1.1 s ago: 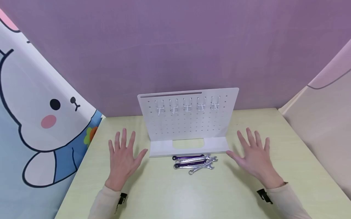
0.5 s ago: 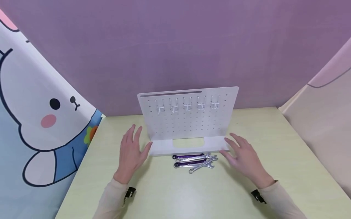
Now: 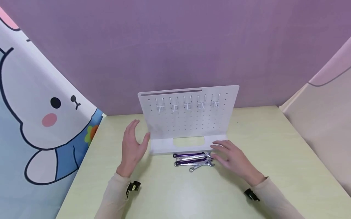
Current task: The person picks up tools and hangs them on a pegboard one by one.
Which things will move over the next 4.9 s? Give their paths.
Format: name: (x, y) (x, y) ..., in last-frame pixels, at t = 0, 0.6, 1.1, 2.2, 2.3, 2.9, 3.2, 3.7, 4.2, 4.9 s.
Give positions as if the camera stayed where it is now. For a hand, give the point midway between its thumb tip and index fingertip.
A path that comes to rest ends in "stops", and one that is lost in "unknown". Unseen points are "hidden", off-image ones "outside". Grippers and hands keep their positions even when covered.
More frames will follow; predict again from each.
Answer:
small silver combination wrench: (201, 164) (201, 164) (201, 164) (200, 166) (201, 166) (200, 165) (199, 165) (199, 165) (199, 164) (196, 156)
left hand: (142, 127) (139, 119) (145, 118) (147, 119) stops
right hand: (211, 152) (206, 156) (199, 157) (199, 167) (200, 167) (200, 166) (200, 166) (200, 167) (200, 165) (193, 159)

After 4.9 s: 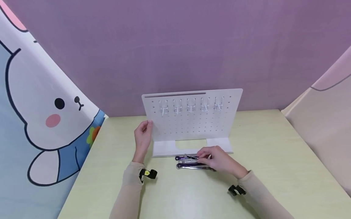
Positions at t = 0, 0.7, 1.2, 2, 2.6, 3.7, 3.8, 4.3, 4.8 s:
small silver combination wrench: (199, 159) (195, 154) (192, 152) (188, 149) (183, 144) (176, 140) (175, 139) (174, 137) (171, 137)
right hand: (196, 161) (193, 156) (190, 153) (184, 149) (179, 143) (171, 138) (171, 137) (170, 135) (168, 135)

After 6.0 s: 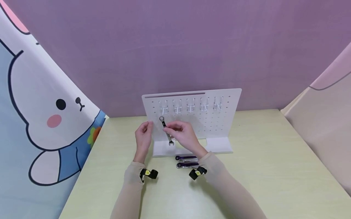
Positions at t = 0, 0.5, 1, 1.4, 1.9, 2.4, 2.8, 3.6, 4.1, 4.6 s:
small silver combination wrench: (167, 131) (167, 129) (167, 129) (166, 128) (167, 128) (167, 126) (167, 125) (167, 124) (165, 122) (165, 121)
right hand: (164, 129) (164, 126) (164, 125) (163, 125) (164, 124) stops

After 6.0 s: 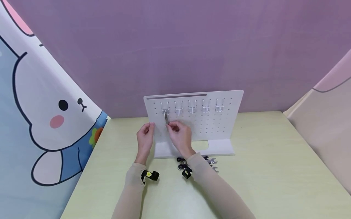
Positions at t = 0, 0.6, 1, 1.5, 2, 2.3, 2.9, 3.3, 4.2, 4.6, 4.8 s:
right hand: (166, 126) (166, 128) (169, 130) (172, 133) (175, 138) (182, 140) (188, 146) (193, 150) (194, 166) (194, 169) (194, 170)

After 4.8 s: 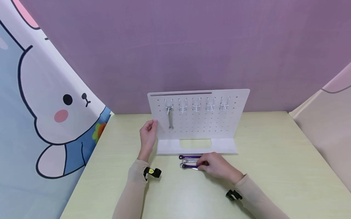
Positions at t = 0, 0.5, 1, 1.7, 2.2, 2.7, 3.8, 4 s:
purple combination wrench: (199, 167) (199, 167) (199, 168) (198, 165) (198, 156) (197, 151) (190, 148) (188, 147)
right hand: (196, 168) (196, 170) (197, 169) (194, 167) (195, 157) (194, 152) (188, 149) (186, 148)

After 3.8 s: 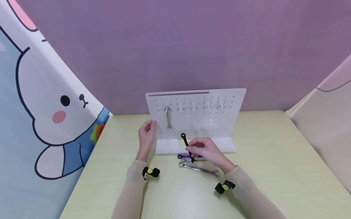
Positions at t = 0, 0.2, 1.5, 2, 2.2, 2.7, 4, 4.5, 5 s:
purple combination wrench: (188, 148) (187, 146) (183, 143) (182, 140) (182, 139) (182, 137) (183, 130) stops
right hand: (186, 149) (185, 147) (181, 141) (180, 139) (180, 139) (180, 137) (181, 130) stops

